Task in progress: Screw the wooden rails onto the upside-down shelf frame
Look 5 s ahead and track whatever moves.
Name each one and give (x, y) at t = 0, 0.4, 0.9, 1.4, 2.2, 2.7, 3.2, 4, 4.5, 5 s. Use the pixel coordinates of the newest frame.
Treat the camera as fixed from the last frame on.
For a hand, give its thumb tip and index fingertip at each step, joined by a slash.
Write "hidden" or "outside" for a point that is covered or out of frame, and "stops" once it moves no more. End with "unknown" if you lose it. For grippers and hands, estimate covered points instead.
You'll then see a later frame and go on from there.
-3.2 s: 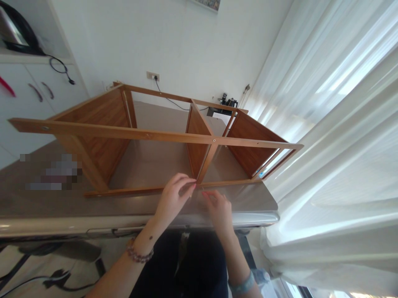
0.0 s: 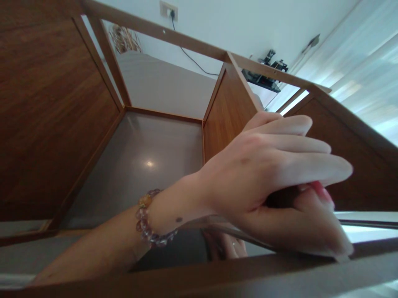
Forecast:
wooden shelf frame: (208, 157) (208, 158) (208, 158) (208, 157) (200, 163) (205, 175) stops
small metal Allen key: hidden hidden hidden hidden hidden hidden hidden (346, 237) (372, 294) outside
right hand: (208, 239)/(211, 225) (215, 235)/(217, 222) (214, 232)/(218, 217) (214, 234)/(217, 218) (209, 235)/(215, 234) (206, 246)/(216, 238) (282, 258)/(280, 232) (353, 237)/(336, 226) outside/(391, 282) outside

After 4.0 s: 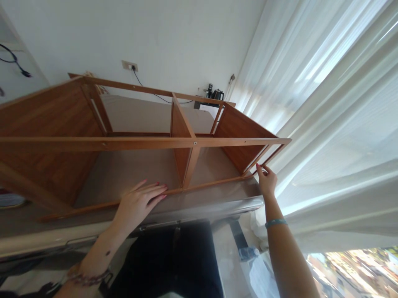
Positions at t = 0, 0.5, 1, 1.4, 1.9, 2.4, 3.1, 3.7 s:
small metal Allen key: (260, 169) (265, 183) (248, 189) (230, 196) (200, 206) hidden hidden hidden
left hand: (165, 198)/(168, 189) (165, 201)/(168, 186) (196, 242)/(196, 236) (177, 219)/(171, 232) (180, 191)/(172, 193) (192, 179)/(173, 115) (204, 154)/(189, 142) (205, 146)/(187, 142)
right hand: (257, 164)/(259, 168) (274, 181)/(273, 176) (209, 235)/(202, 214) (179, 245)/(173, 231) (210, 211)/(202, 212) (191, 198)/(187, 203) (187, 200)/(183, 205) (193, 206)/(187, 208)

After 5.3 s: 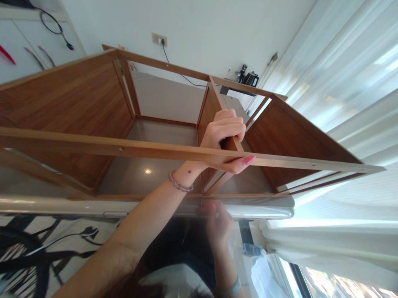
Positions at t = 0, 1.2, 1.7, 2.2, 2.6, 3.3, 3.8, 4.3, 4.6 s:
small metal Allen key: hidden hidden hidden (200, 208) (198, 209) (196, 210) (187, 208) (187, 208) (192, 207)
right hand: (213, 204)/(206, 210) (207, 210)/(203, 211) (207, 214)/(216, 216) (201, 214)/(203, 214) (203, 216)/(199, 215) (196, 215)/(189, 221) (194, 209)/(185, 215) (192, 211)/(196, 214) (194, 209)/(198, 217)

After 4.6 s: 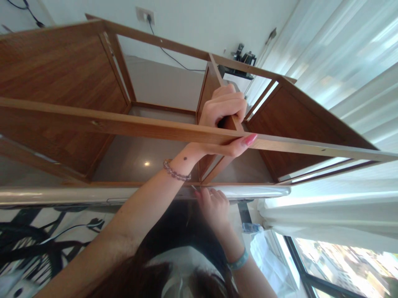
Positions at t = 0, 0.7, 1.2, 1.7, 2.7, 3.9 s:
wooden shelf frame: (198, 133) (196, 132) (195, 132) (195, 132) (194, 133) (190, 135)
small metal Allen key: (195, 189) (208, 192) (199, 191) (194, 190) (195, 192) (209, 193)
left hand: (256, 140)/(228, 128) (255, 134)/(236, 128) (261, 136)/(239, 129) (260, 137)/(240, 130) (261, 138)/(239, 129) (252, 141)/(230, 131)
right hand: (198, 190)/(202, 198) (202, 192)/(211, 193) (200, 194)/(200, 200) (199, 190)/(189, 196) (194, 195)/(198, 195) (205, 191)/(206, 193)

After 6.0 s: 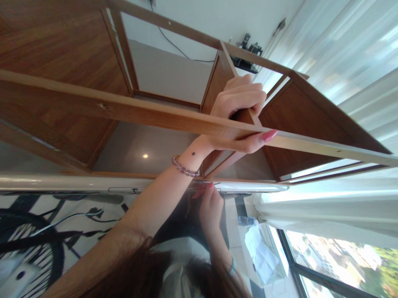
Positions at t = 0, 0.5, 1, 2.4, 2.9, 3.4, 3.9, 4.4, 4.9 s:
small metal Allen key: (205, 185) (212, 188) (204, 187) (203, 184) (210, 187) (203, 187) (196, 184) stops
right hand: (210, 185)/(197, 193) (209, 185)/(208, 188) (204, 188)/(208, 194) (208, 184)/(195, 193) (204, 185)/(203, 192) (203, 188)/(205, 195) (204, 183)/(186, 186) (199, 185)/(201, 190) (196, 187)/(202, 190)

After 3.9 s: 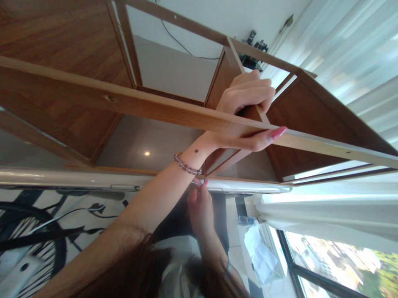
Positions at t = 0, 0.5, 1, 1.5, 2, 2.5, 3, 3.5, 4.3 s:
small metal Allen key: (198, 182) (198, 182) (200, 183) (207, 184) (209, 186) (206, 186) (208, 188) (204, 183) (199, 182)
left hand: (278, 129)/(262, 121) (280, 129)/(257, 122) (282, 130)/(257, 122) (282, 130)/(256, 122) (281, 131)/(257, 121) (282, 132)/(255, 121) (283, 129)/(256, 122) (282, 128)/(252, 122) (279, 135)/(260, 123)
right hand: (206, 181)/(188, 184) (201, 183)/(203, 189) (199, 185)/(204, 188) (212, 182)/(202, 192) (208, 186)/(211, 184) (207, 186)/(208, 192) (204, 184)/(205, 190) (205, 185)/(202, 194) (204, 184)/(201, 189)

